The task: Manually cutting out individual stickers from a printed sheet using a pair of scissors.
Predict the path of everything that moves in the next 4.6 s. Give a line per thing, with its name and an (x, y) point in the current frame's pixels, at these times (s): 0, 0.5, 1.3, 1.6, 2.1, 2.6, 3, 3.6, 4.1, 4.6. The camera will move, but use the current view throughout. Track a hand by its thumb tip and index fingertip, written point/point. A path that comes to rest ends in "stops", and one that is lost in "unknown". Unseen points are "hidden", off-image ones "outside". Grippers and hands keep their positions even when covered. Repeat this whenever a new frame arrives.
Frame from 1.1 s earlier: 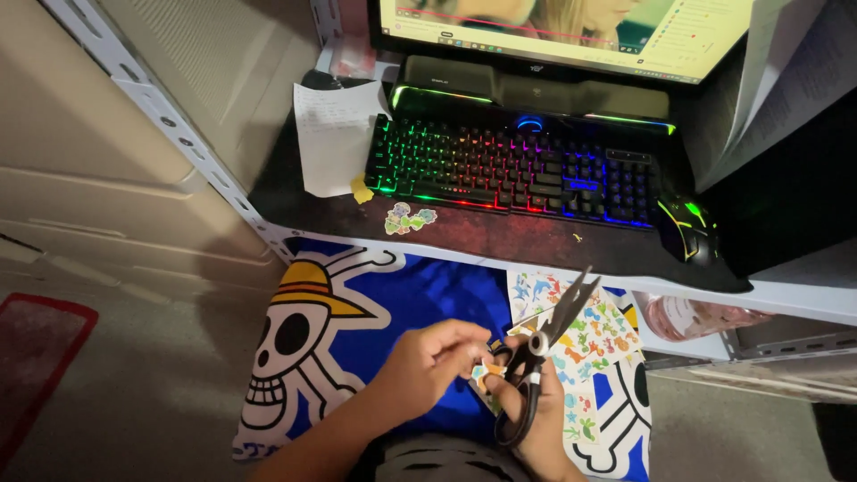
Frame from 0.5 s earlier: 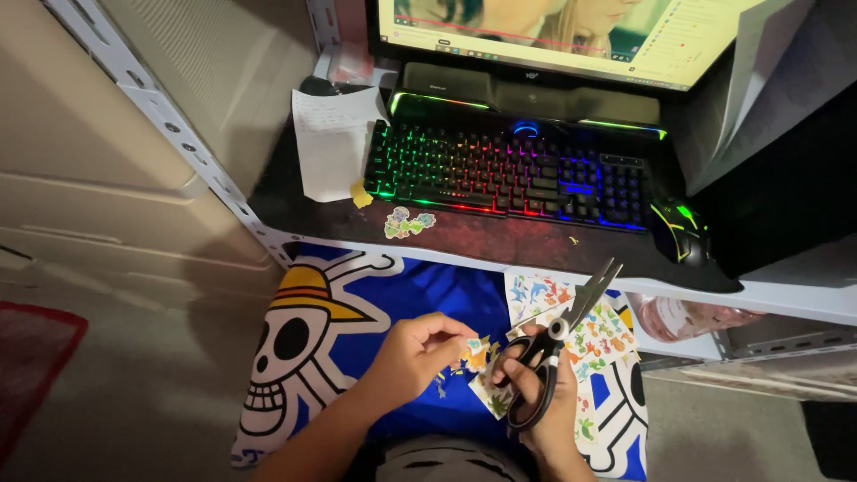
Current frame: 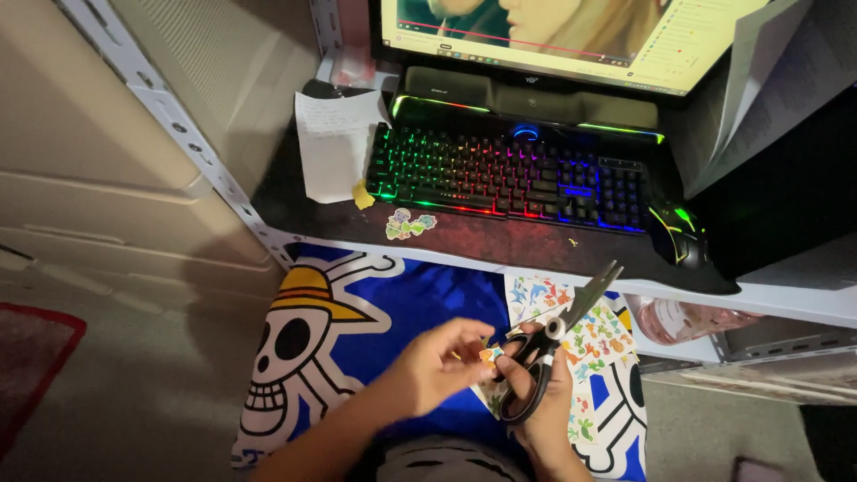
black and white scissors: (554, 331) (515, 376) (490, 392) stops
small orange and teal sticker cutout: (490, 356) (477, 343) (485, 346) stops
left hand: (488, 374)/(493, 336) (463, 334)/(468, 326) (477, 343)/(474, 333) (477, 345)/(473, 336) (479, 343)/(474, 337) (483, 344)/(474, 334) (482, 342)/(473, 337) (479, 340)/(473, 339) (477, 339)/(472, 338) (475, 339)/(470, 331)
right hand: (500, 361)/(525, 328) (512, 426)/(483, 376) (500, 446)/(457, 399) (502, 446)/(456, 399) (498, 447)/(457, 396) (498, 445)/(456, 397) (499, 445)/(457, 397) (500, 445)/(456, 397) (506, 444)/(458, 396) (509, 438)/(455, 394)

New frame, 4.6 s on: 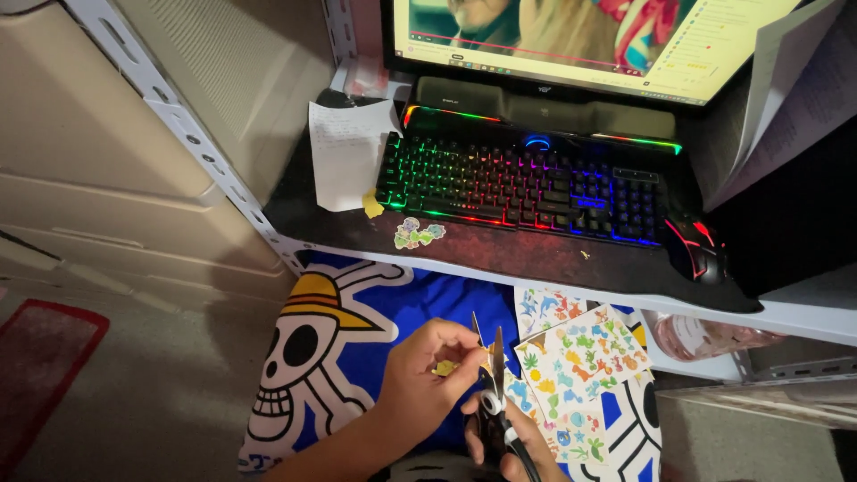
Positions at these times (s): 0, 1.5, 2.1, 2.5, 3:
left hand: (478, 354)/(473, 346) (479, 353)/(469, 348) (482, 353)/(473, 344) (484, 351)/(474, 342) (484, 356)/(470, 366)

